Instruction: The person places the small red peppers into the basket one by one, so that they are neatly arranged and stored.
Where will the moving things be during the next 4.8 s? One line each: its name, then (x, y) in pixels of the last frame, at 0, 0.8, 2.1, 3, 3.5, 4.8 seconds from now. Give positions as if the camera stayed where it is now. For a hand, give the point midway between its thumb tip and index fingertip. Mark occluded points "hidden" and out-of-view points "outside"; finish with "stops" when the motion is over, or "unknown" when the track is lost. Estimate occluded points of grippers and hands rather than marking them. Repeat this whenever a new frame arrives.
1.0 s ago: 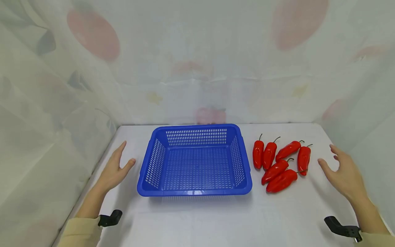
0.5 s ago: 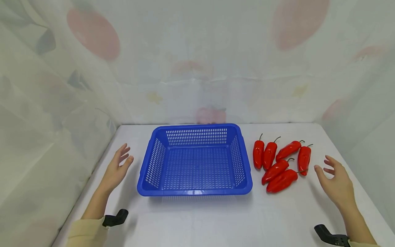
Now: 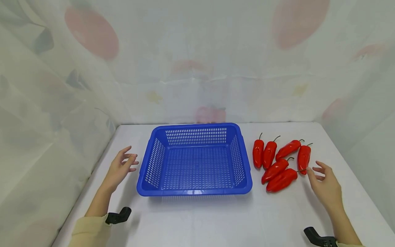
small red pepper: (282, 180) (282, 180) (286, 182) (288, 183) (290, 182) (282, 159)
left hand: (128, 152) (137, 152) (144, 150) stops
right hand: (311, 166) (299, 176) (289, 172) (287, 173) (289, 172) (280, 148)

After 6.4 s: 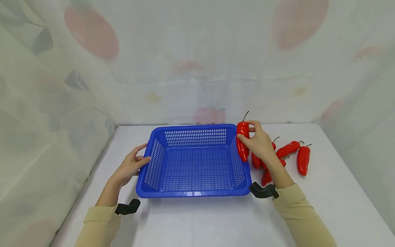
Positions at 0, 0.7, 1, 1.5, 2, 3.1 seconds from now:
small red pepper: (243, 141) (223, 143) (217, 145) (207, 147) (199, 150) (185, 156)
right hand: (240, 129) (220, 131) (213, 133) (202, 136) (194, 138) (180, 146)

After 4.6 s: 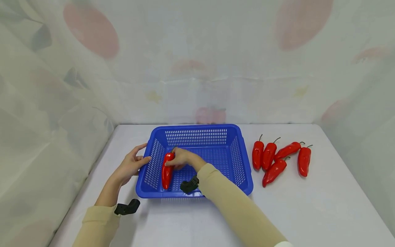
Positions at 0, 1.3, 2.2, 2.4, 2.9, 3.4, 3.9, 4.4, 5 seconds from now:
right hand: (164, 160) (161, 164) (163, 158) (162, 156) (164, 153) (174, 147) (189, 144) (209, 143) (240, 144)

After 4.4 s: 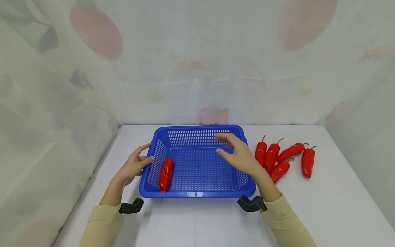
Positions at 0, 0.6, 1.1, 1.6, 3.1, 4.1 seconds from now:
right hand: (212, 144) (243, 145) (265, 150) (280, 156) (279, 167) (282, 168)

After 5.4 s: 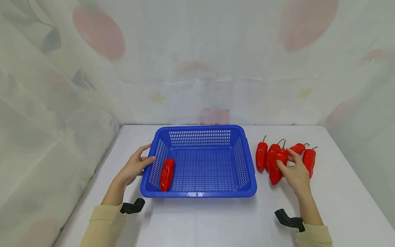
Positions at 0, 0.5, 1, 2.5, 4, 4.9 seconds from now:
small red pepper: (278, 167) (274, 155) (265, 146) (222, 143) (195, 150) hidden
right hand: (280, 155) (276, 142) (267, 133) (219, 131) (191, 138) unknown

